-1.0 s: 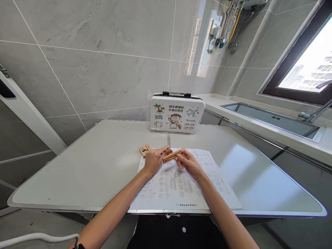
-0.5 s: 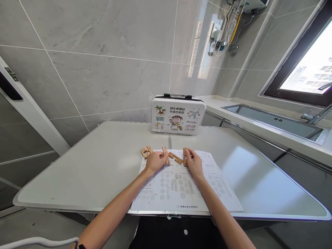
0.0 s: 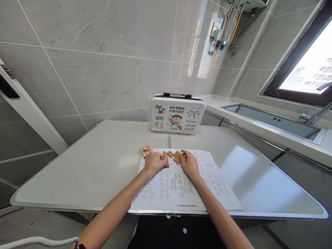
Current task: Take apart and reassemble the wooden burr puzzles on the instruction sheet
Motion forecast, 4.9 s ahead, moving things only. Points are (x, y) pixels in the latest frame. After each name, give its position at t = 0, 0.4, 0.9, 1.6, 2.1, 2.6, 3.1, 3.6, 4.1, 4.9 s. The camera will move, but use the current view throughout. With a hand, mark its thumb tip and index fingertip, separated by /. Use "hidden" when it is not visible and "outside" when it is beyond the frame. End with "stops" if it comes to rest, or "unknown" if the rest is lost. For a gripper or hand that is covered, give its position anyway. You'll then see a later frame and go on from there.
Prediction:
flat brown notched wooden piece: (165, 160) (167, 163) (166, 162) (157, 161) (157, 161) (157, 161) (157, 163) (156, 159) (154, 160) (151, 156)
flat brown notched wooden piece: (173, 157) (173, 157) (170, 160) (161, 159) (161, 159) (161, 159) (162, 159) (160, 158) stops
flat brown notched wooden piece: (178, 156) (178, 156) (175, 162) (166, 157) (166, 157) (166, 158) (166, 158) (164, 157) stops
left hand: (167, 154)/(162, 166) (167, 156)/(165, 160) (175, 171)/(173, 154) (158, 150)/(157, 148) (150, 150)/(152, 149) (154, 148)/(157, 150) (161, 156)/(162, 152) (164, 167)/(162, 153) (161, 151)/(159, 148) (139, 144)/(139, 147)
right hand: (182, 155)/(180, 151) (181, 155)/(180, 154) (176, 158)/(173, 157) (172, 163)/(168, 160) (172, 162)/(169, 161) (172, 165)/(167, 161) (171, 165)/(167, 161) (172, 166)/(166, 161) (171, 166)/(165, 161) (175, 161)/(171, 162)

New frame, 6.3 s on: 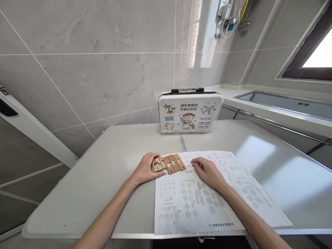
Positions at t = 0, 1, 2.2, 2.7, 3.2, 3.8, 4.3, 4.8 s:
pale notched wooden block: (155, 165) (154, 163) (184, 165) (180, 164) (181, 164) (184, 165) (187, 166) (186, 160)
pale notched wooden block: (159, 164) (157, 161) (190, 165) (202, 154) (204, 156) (198, 159) (195, 161) (194, 161)
pale notched wooden block: (163, 163) (162, 161) (197, 165) (208, 161) (208, 161) (201, 160) (201, 162) (203, 168)
left hand: (164, 174)/(162, 157) (164, 169)/(159, 156) (200, 179)/(191, 153) (173, 149)/(188, 155) (185, 156)/(187, 162) (186, 154)/(193, 163) (188, 157)/(191, 165) (189, 160)/(193, 164)
right hand: (196, 163)/(192, 164) (195, 166)/(191, 167) (191, 162)/(191, 169) (204, 150)/(197, 155) (207, 150)/(197, 157) (195, 159)/(204, 166) (194, 162)/(200, 167) (208, 151)/(198, 158)

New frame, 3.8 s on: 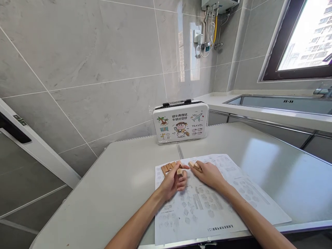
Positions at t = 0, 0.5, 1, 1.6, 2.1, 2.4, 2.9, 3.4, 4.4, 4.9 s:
pale notched wooden block: (180, 172) (184, 173) (182, 167) (186, 170) (184, 172) (185, 169) (187, 164) (183, 163) stops
pale notched wooden block: (196, 166) (193, 169) (190, 168) (191, 165) (188, 163) (190, 162) (196, 162) (191, 160) (187, 163) (183, 162)
left hand: (180, 161)/(189, 169) (182, 164)/(187, 171) (184, 166)/(188, 170) (193, 172)/(195, 174) (196, 176)/(195, 175) (184, 165)/(188, 174) (186, 166)/(186, 173) (186, 166)/(183, 159) (190, 171)/(184, 159) (189, 169)/(181, 157)
right hand: (192, 166)/(201, 172) (191, 170)/(198, 174) (200, 156)/(193, 164) (199, 162)/(189, 170) (191, 165)/(182, 167) (191, 161)/(188, 161) (196, 154)/(190, 154) (192, 159)/(187, 159) (188, 165)/(187, 166) (188, 164)/(185, 161)

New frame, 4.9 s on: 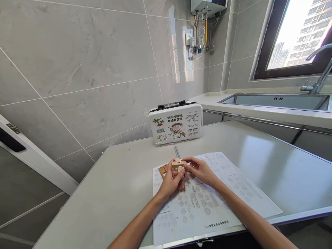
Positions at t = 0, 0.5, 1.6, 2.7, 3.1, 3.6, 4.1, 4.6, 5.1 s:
pale notched wooden block: (179, 163) (180, 164) (179, 164) (175, 163) (173, 162) (174, 163) (175, 165) (175, 169) (177, 169)
pale notched wooden block: hidden hidden hidden (190, 168) (188, 162) (183, 164) (181, 168) (180, 171) (179, 169)
left hand: (185, 170)/(177, 159) (186, 172)/(180, 161) (187, 173)/(180, 162) (184, 169)/(176, 161) (182, 168)/(174, 159) (184, 171)/(174, 159) (186, 176)/(177, 162) (188, 179)/(180, 164) (187, 177)/(181, 162)
right hand: (184, 165)/(181, 162) (184, 165)/(182, 163) (185, 165)/(182, 162) (187, 168)/(189, 170) (186, 166)/(185, 161) (184, 164)/(183, 162) (184, 169)/(183, 167) (183, 172)/(182, 169) (185, 166)/(188, 176)

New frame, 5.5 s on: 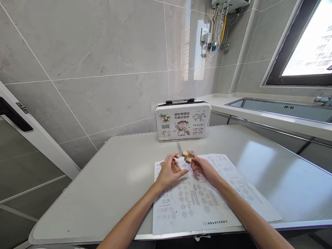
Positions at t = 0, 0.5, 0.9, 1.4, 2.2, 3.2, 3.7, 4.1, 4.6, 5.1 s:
flat brown notched wooden piece: (162, 164) (165, 166) (167, 168) (170, 170) (164, 165) (180, 167) (180, 167) (180, 170) (180, 174) (180, 175)
flat brown notched wooden piece: hidden (177, 166) (182, 169) (182, 170) (183, 171) (187, 161) (187, 163) (185, 169) (184, 174) (183, 173)
pale notched wooden block: (188, 156) (219, 154) (222, 155) stops
pale notched wooden block: (188, 156) (219, 154) (222, 155) stops
pale notched wooden block: (188, 156) (219, 154) (222, 155) stops
left hand: (188, 171)/(180, 155) (184, 174)/(175, 157) (188, 182)/(183, 161) (175, 184)/(173, 158) (165, 168)/(160, 169) (178, 165)/(180, 173) (179, 166)/(174, 176) (178, 169)/(175, 178) (180, 173)/(178, 181) (181, 171)/(178, 180)
right hand: (194, 155)/(193, 165) (217, 149)/(215, 155) (220, 149)/(218, 156) (184, 173)/(183, 164) (183, 181)/(181, 165) (191, 168)/(184, 155) (189, 175)/(183, 156) (189, 182)/(181, 161) (189, 189)/(179, 165) (186, 188)/(177, 164)

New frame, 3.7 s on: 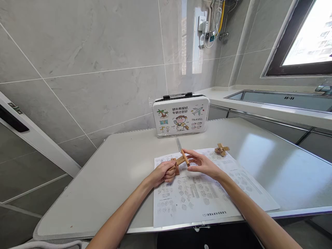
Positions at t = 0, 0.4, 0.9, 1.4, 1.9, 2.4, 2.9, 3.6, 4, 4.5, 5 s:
flat brown notched wooden piece: (178, 162) (178, 165) (178, 169) (179, 169) (165, 149) (167, 152) (172, 152) (172, 152) (176, 155) (177, 155) (182, 154)
flat brown notched wooden piece: (175, 167) (175, 167) (175, 167) (175, 167) (175, 167) (175, 170) (182, 153) (180, 155) (177, 156) (180, 155) (182, 154)
flat brown notched wooden piece: (185, 158) (184, 164) (182, 169) (181, 168) (165, 149) (168, 151) (172, 153) (171, 152) (173, 155) (176, 155) (180, 154)
left hand: (177, 162)/(172, 171) (176, 164)/(174, 173) (178, 167)/(176, 175) (179, 166)/(176, 175) (165, 151)/(168, 156) (168, 153)/(172, 156) (174, 157)/(178, 159) (174, 157)/(177, 158) (177, 159)/(179, 163) (180, 163)/(180, 165) (182, 164)/(183, 171)
right hand: (187, 169)/(181, 151) (187, 176)/(179, 156) (187, 183)/(177, 160) (185, 182)/(176, 159) (183, 171)/(180, 150) (177, 179)/(171, 162) (187, 149)/(180, 153) (185, 157)/(181, 149) (182, 162)/(179, 150) (183, 158)/(181, 150) (184, 158)/(181, 151)

